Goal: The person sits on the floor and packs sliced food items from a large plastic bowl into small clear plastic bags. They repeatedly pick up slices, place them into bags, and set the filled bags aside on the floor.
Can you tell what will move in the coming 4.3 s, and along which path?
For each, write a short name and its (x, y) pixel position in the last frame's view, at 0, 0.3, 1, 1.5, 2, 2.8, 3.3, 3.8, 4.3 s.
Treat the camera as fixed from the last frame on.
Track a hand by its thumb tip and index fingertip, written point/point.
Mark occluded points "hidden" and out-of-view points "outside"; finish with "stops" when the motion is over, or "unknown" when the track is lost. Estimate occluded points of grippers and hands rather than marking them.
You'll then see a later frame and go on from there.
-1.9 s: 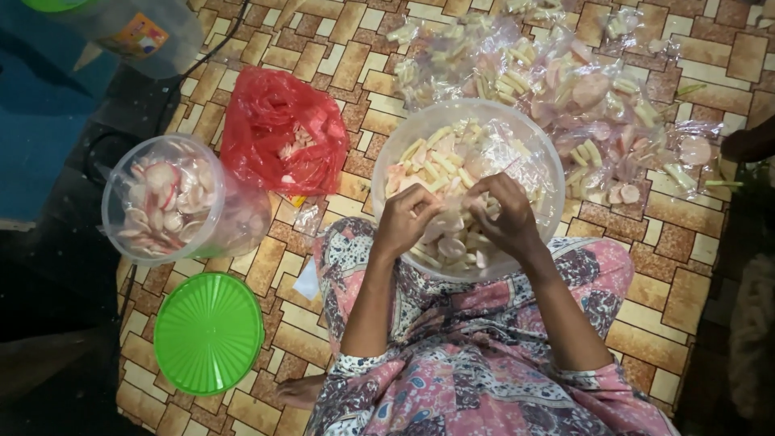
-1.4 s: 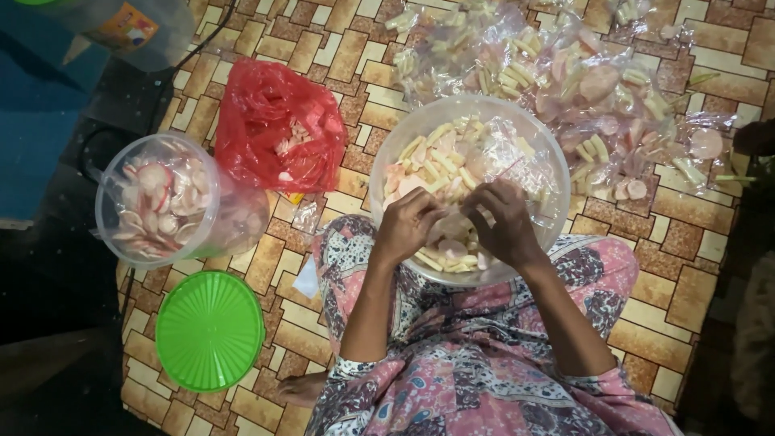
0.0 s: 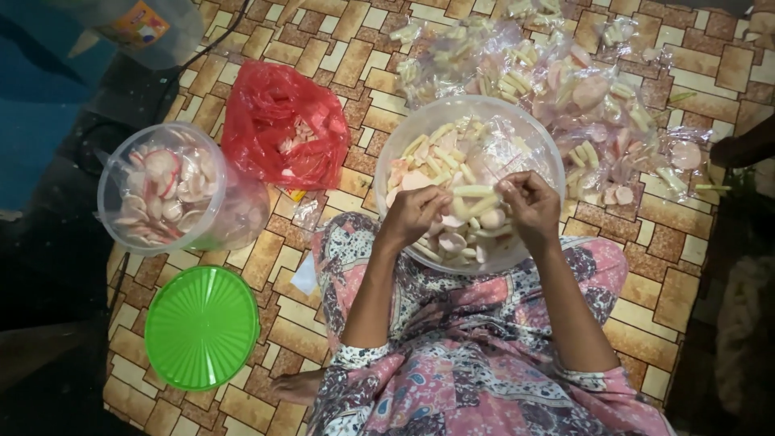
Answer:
small clear bag of crackers: (475, 203) (552, 169) (520, 79) stops
left hand: (448, 199)/(450, 209) (447, 198)/(448, 202) (449, 197)/(449, 193) (441, 186)/(445, 188) (445, 187)/(449, 190) (463, 200)/(465, 203) (472, 217)/(471, 219) (508, 281)/(487, 268) (514, 299)/(498, 293)
right hand: (498, 185)/(500, 183) (581, 168)/(587, 166) (582, 74)/(596, 46) (496, 202)/(504, 175) (504, 214)/(508, 187) (511, 201)/(516, 191) (508, 202)/(513, 193) (511, 202)/(520, 193) (515, 213)/(520, 207)

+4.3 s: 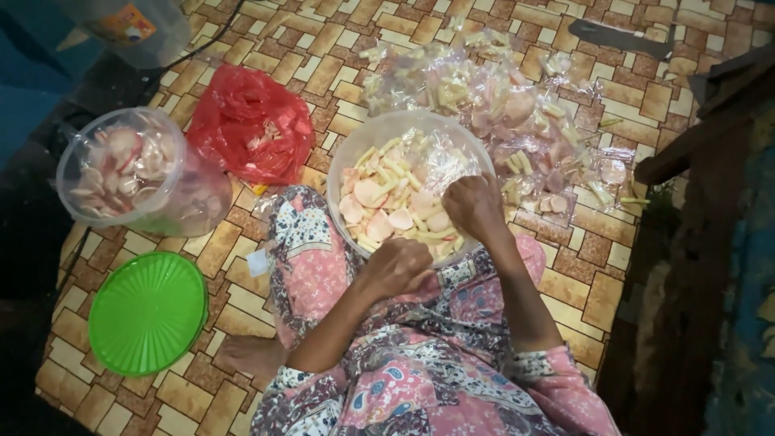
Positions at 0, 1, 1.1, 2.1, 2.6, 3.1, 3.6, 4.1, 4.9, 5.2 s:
small clear zip bag: hidden (428, 154) (424, 157) (415, 178) (421, 179) (410, 187) (400, 195) (401, 190) (394, 179) (396, 181)
left hand: (431, 274)/(419, 271) (393, 179)/(385, 150) (393, 179)/(383, 150) (393, 200)/(397, 162) (389, 183)/(387, 174) (387, 186)/(387, 180) (390, 199)/(391, 192) (394, 196)/(390, 186) (390, 186)/(392, 182) (393, 188)/(392, 185)
right hand: (446, 205)/(451, 200) (484, 139)/(483, 139) (476, 142)/(473, 143) (455, 161)/(454, 161) (474, 162)/(476, 162) (436, 170)/(438, 166) (411, 194)/(411, 185) (408, 188)/(408, 185) (390, 193)/(391, 186) (390, 192)/(391, 185)

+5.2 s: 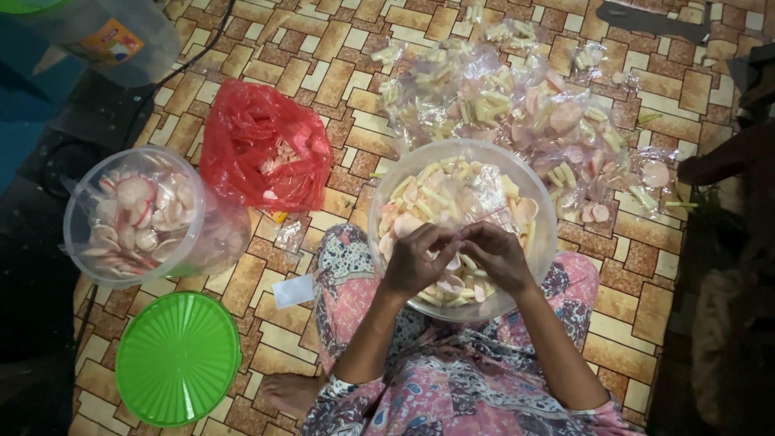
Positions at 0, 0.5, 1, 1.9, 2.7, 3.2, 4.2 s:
small clear zip bag: (460, 233) (455, 234) (454, 232) (456, 234) (472, 243) (485, 249) (469, 230)
left hand: (459, 242)/(458, 239) (451, 240)/(452, 241) (442, 243)/(440, 244) (458, 248)/(458, 245) (452, 255)/(450, 259) (471, 246)/(455, 223) (455, 249)/(456, 237)
right hand: (453, 244)/(453, 235) (460, 246)/(465, 228) (470, 239)/(476, 227) (458, 251)/(472, 239) (484, 256)/(489, 258) (512, 251)/(507, 268) (491, 242)/(470, 248)

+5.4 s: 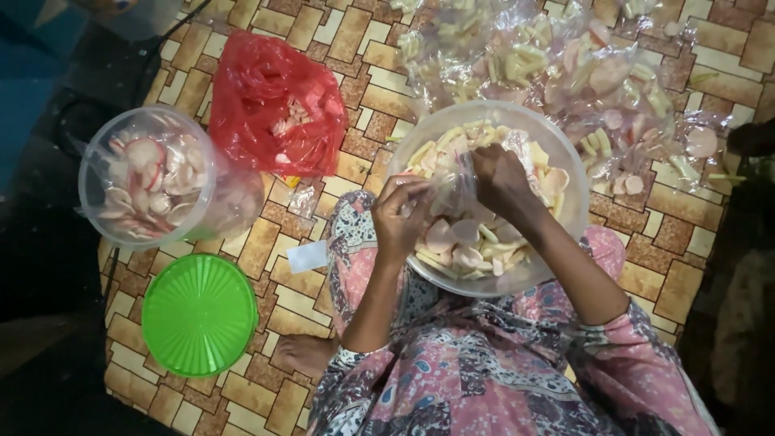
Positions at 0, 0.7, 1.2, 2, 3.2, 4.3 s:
small clear zip bag: (448, 196) (452, 201) (455, 209) (466, 204) (468, 223) (473, 211)
pale yellow stick cracker: hidden (497, 194) (497, 204) (493, 195) (473, 205) (493, 203)
left hand: (435, 191)/(428, 186) (439, 199)/(434, 194) (444, 210)/(444, 203) (456, 208)/(452, 202) (466, 224)/(468, 210) (447, 212)/(440, 186)
right hand: (476, 176)/(472, 171) (508, 207)/(506, 189) (513, 215)/(505, 197) (500, 204)/(496, 186) (482, 205)/(476, 197) (508, 209)/(516, 202)

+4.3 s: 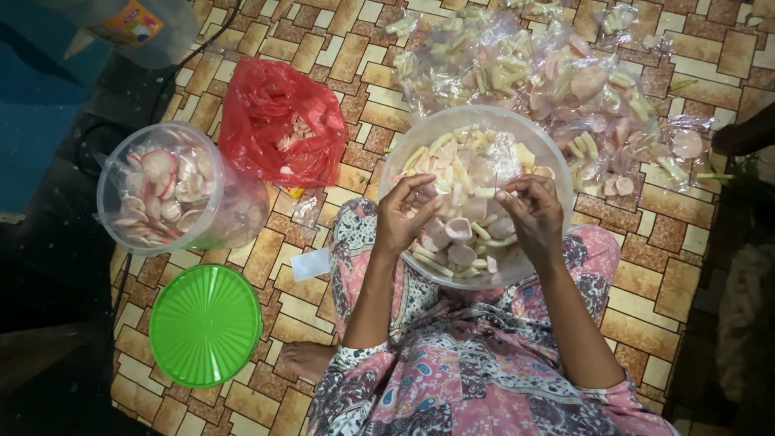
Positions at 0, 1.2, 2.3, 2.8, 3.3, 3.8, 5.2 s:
small clear zip bag: (464, 200) (457, 188) (451, 189) (441, 174) (423, 170) (427, 175) (444, 179)
pale yellow stick cracker: (483, 193) (462, 194) (451, 194) (434, 179) (412, 168) (421, 178) (439, 185)
left hand: (439, 201)/(432, 175) (428, 187)/(417, 160) (448, 205)/(412, 145) (421, 189)/(398, 159) (396, 177)/(375, 159) (402, 181)/(381, 160) (425, 190)/(402, 156)
right hand: (497, 197)/(505, 191) (501, 178)/(505, 179) (497, 190)/(497, 191) (487, 182)/(481, 166) (469, 193)/(465, 179) (445, 206)/(447, 192) (484, 176)/(490, 160)

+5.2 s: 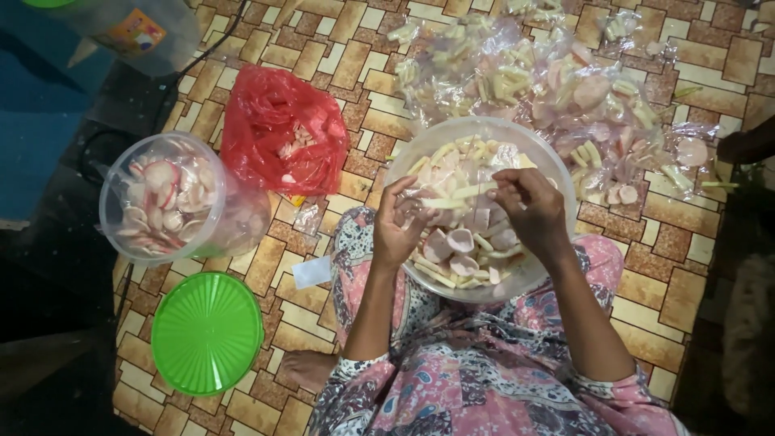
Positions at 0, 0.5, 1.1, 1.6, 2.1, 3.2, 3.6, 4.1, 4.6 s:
small clear zip bag: (448, 196) (453, 203) (430, 190) (434, 194) (435, 196) (443, 200) (450, 207) (451, 207) (451, 198)
pale yellow stick cracker: (443, 203) (448, 211) (424, 200) (427, 202) (428, 204) (433, 209) (440, 215) (443, 216) (449, 208)
pale yellow stick cracker: (473, 190) (451, 201) (419, 191) (424, 192) (426, 193) (432, 198) (439, 203) (443, 204) (446, 199)
pale yellow stick cracker: hidden hidden hidden hidden hidden (488, 191) (489, 194) (474, 191) (463, 190)
left hand: (429, 209)/(406, 174) (439, 217)/(419, 181) (400, 201)/(389, 184) (404, 199)/(393, 183) (408, 199)/(399, 181) (416, 205)/(406, 184) (422, 207)/(414, 186) (430, 211)/(420, 186) (432, 207)/(416, 177)
right hand: (489, 193)/(495, 178) (485, 198)/(494, 189) (476, 198)/(471, 188) (449, 215)/(456, 202) (438, 223)/(446, 194) (496, 195)/(495, 184) (498, 201)/(496, 189) (490, 197)/(487, 186) (487, 188)/(488, 181)

